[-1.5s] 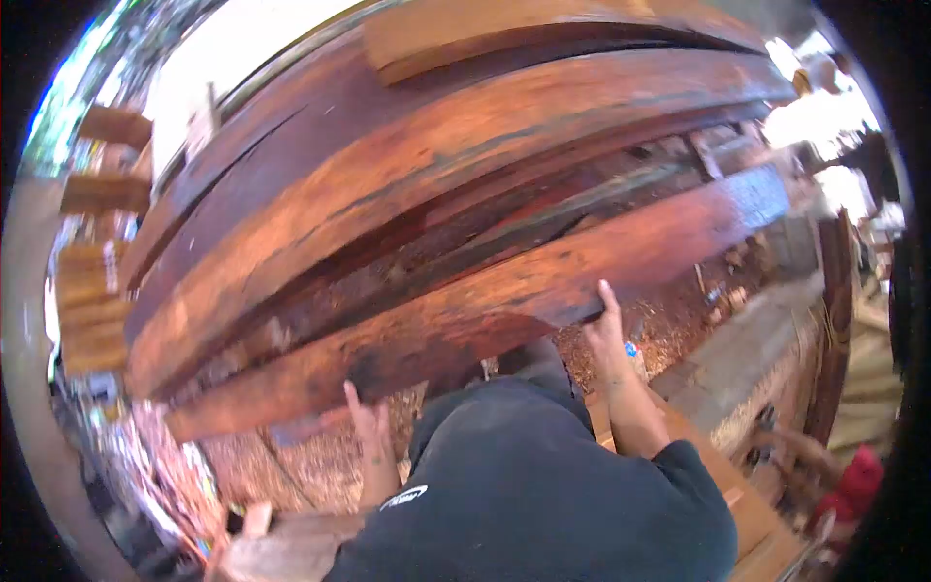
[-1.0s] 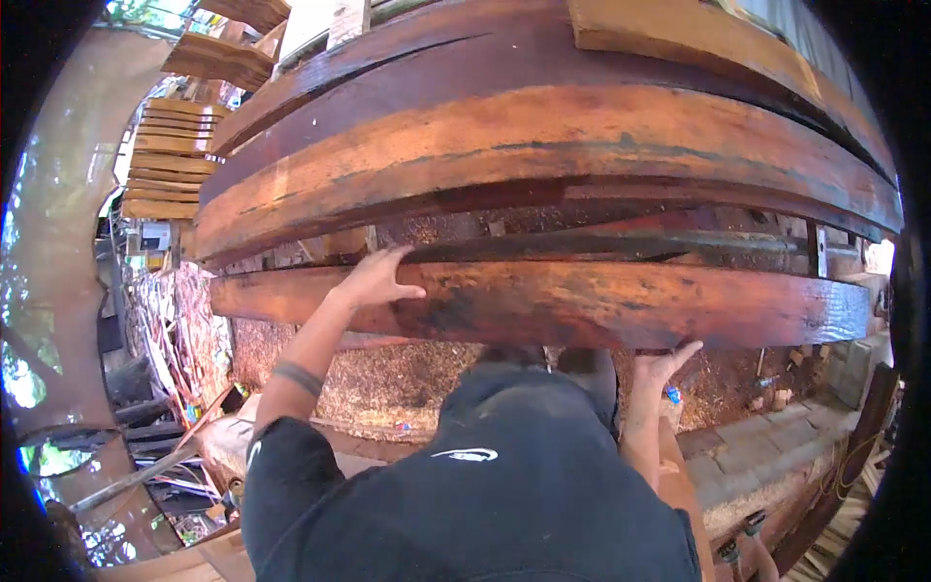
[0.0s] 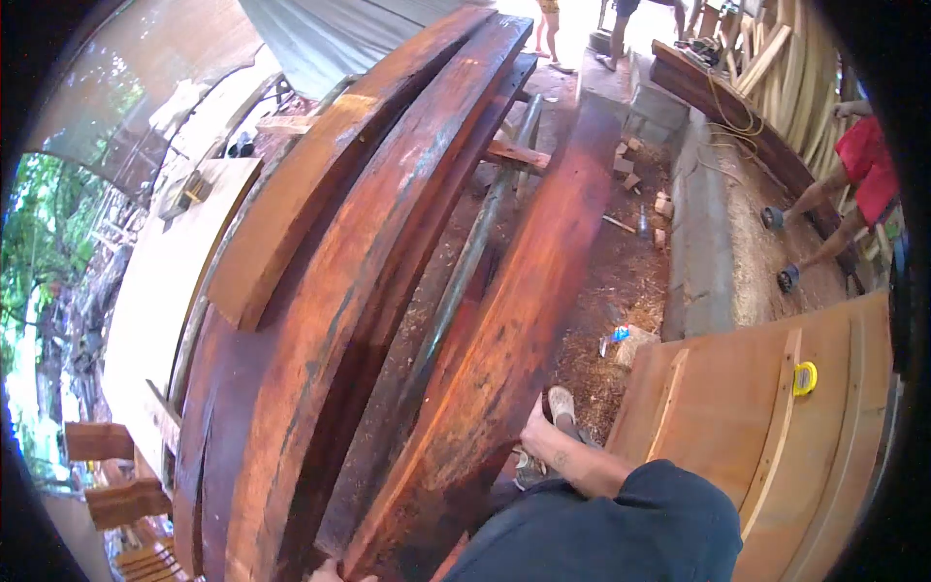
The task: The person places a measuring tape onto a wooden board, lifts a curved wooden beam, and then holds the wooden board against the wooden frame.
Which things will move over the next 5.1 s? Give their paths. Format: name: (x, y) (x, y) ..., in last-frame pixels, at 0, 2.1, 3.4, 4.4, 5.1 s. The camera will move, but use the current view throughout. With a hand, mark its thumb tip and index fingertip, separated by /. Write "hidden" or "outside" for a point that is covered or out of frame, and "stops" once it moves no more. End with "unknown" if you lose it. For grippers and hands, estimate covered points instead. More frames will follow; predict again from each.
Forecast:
long reddish-brown wooden beam: (502, 342) (825, 87) (864, 163) hidden hidden
left hand: (379, 580)/(339, 557) outside (831, 98)/(831, 90) (868, 171)/(874, 171) (689, 206)/(682, 200)
right hand: (534, 365)/(493, 365) (825, 125)/(821, 96) unknown

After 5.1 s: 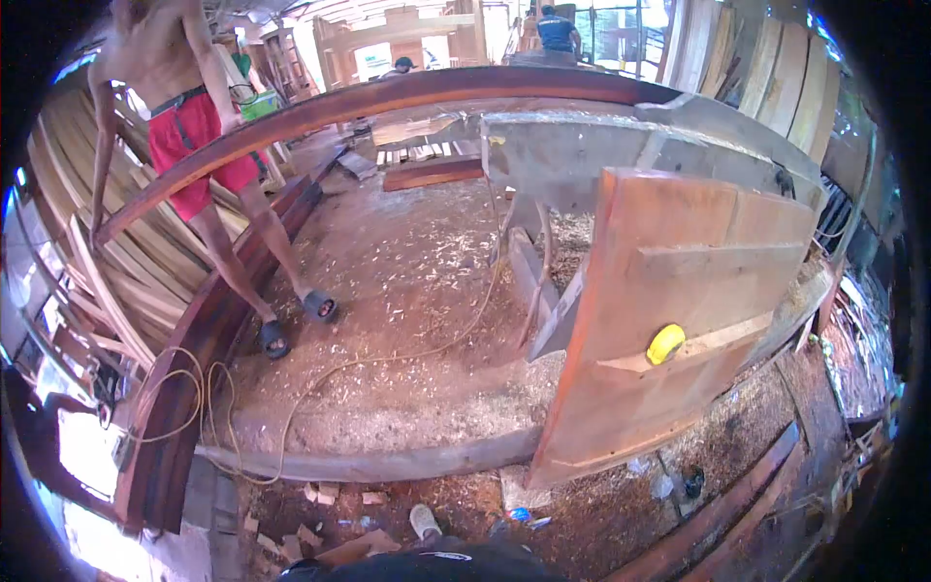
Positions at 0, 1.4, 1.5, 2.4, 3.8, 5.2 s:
left hand: (404, 546)/(393, 552) (511, 562)/(507, 568) (529, 569)/(525, 574) (703, 343)/(689, 333) (680, 159)/(649, 165) (675, 159)/(645, 159)
right hand: (581, 564)/(572, 572) (731, 147)/(721, 152) (721, 143)/(712, 150) (713, 157)/(709, 169) (713, 157)/(710, 172) (718, 159)/(713, 176)

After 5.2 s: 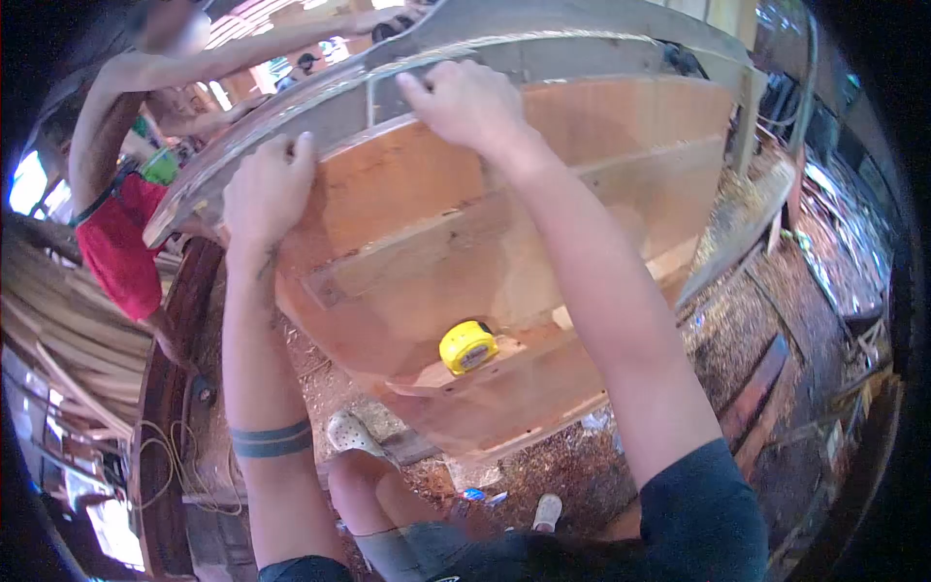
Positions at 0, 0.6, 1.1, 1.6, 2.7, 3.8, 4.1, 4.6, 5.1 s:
left hand: (305, 136)/(292, 154) (305, 137)/(292, 155) (302, 137)/(289, 157) (301, 141)/(293, 160) (299, 144)/(291, 169) (241, 268)/(252, 259) (242, 263)/(255, 252) (257, 250)/(268, 241) (306, 199)/(309, 198)
right hand: (404, 77)/(438, 100) (404, 81)/(435, 95) (402, 83)/(437, 94) (401, 79)/(437, 97) (401, 74)/(445, 94) (476, 29)/(503, 40) (465, 39)/(496, 50) (416, 110)/(459, 121) (375, 104)/(429, 115)

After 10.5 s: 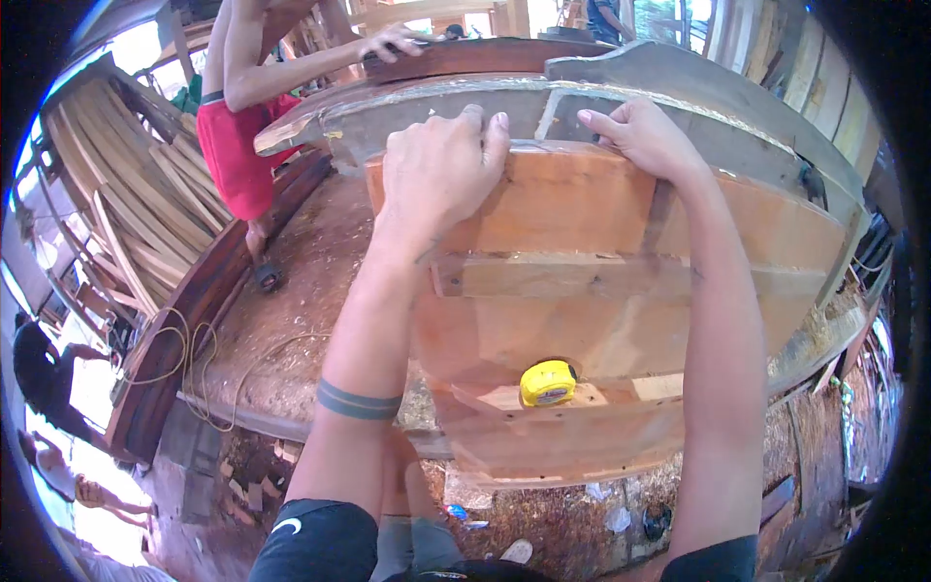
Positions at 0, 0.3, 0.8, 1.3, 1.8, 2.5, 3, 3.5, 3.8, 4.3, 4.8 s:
right hand: (579, 115)/(618, 150) (575, 115)/(616, 148) (580, 117)/(606, 137) (581, 122)/(601, 129) (583, 123)/(602, 125) (583, 122)/(604, 131) (581, 122)/(605, 133) (583, 121)/(601, 123) (583, 114)/(605, 138) (580, 123)/(599, 121) (584, 123)/(606, 134)

